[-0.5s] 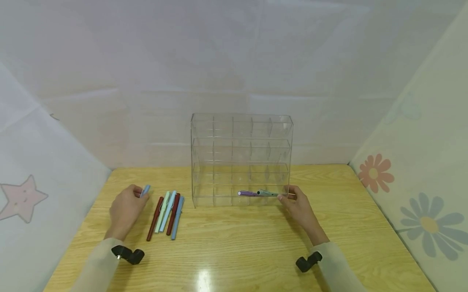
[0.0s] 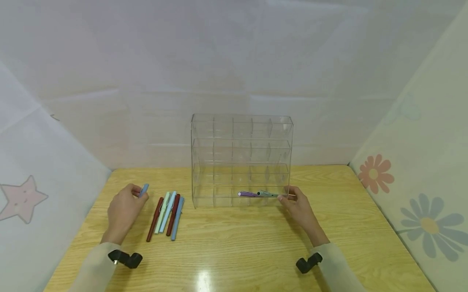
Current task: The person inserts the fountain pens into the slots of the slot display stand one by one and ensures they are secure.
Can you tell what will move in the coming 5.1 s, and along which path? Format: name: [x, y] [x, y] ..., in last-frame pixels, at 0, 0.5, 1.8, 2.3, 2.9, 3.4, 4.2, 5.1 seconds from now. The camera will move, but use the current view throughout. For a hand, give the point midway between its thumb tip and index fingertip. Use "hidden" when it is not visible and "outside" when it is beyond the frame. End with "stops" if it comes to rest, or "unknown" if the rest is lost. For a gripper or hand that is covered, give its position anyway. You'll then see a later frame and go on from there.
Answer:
blue fountain pen: [137, 202] [139, 202] [147, 187] [167, 188] [199, 192] [209, 192] [223, 191] [231, 194]
left hand: [138, 194] [136, 191] [137, 181] [155, 184] [186, 192] [197, 192] [211, 191] [219, 194]

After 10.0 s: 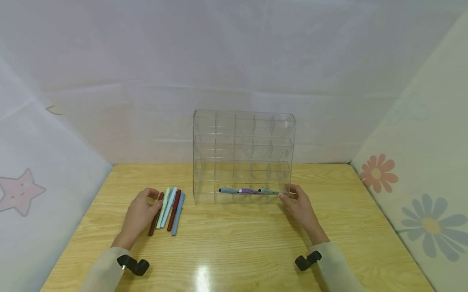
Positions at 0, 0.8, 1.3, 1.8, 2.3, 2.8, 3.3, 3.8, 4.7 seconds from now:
dark red fountain pen: [156, 214] [153, 215] [145, 213] [141, 216] [142, 213] [144, 208] [141, 204] [153, 193] [178, 190]
left hand: [155, 198] [153, 197] [148, 196] [145, 196] [147, 191] [146, 191] [139, 188] [141, 183] [160, 182]

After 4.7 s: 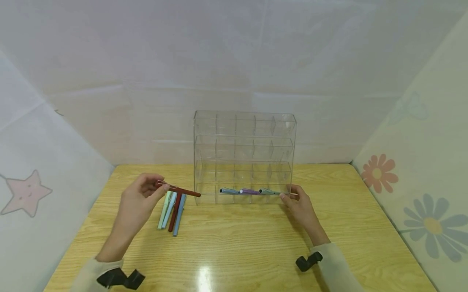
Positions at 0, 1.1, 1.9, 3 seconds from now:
dark red fountain pen: [178, 190] [192, 189] [199, 189] [213, 192]
left hand: [161, 183] [177, 187] [186, 189] [202, 191]

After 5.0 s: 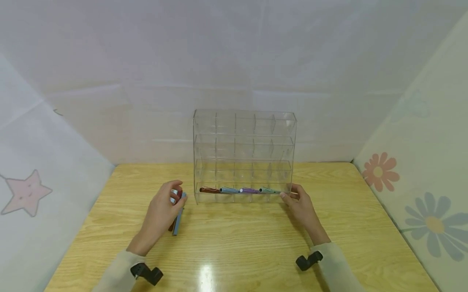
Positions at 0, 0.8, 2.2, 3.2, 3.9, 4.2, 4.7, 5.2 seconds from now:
pale green fountain pen: [164, 207] [164, 207] [164, 207] [156, 209] [154, 209] [151, 209] [154, 202] [153, 196]
left hand: [178, 189] [164, 190] [163, 192] [158, 191] [158, 188] [157, 186] [156, 185] [152, 181]

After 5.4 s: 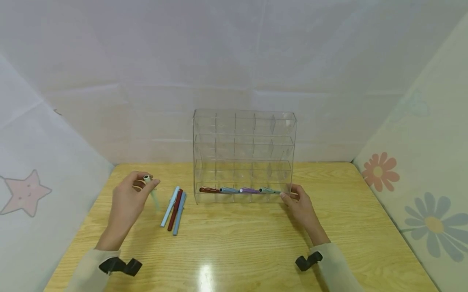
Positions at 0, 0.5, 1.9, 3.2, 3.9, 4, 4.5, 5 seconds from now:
pale green fountain pen: [152, 193] [157, 187] [180, 187] [194, 191] [197, 190] stops
left hand: [149, 180] [148, 177] [166, 183] [180, 191] [186, 189] [186, 189] [184, 190] [167, 191]

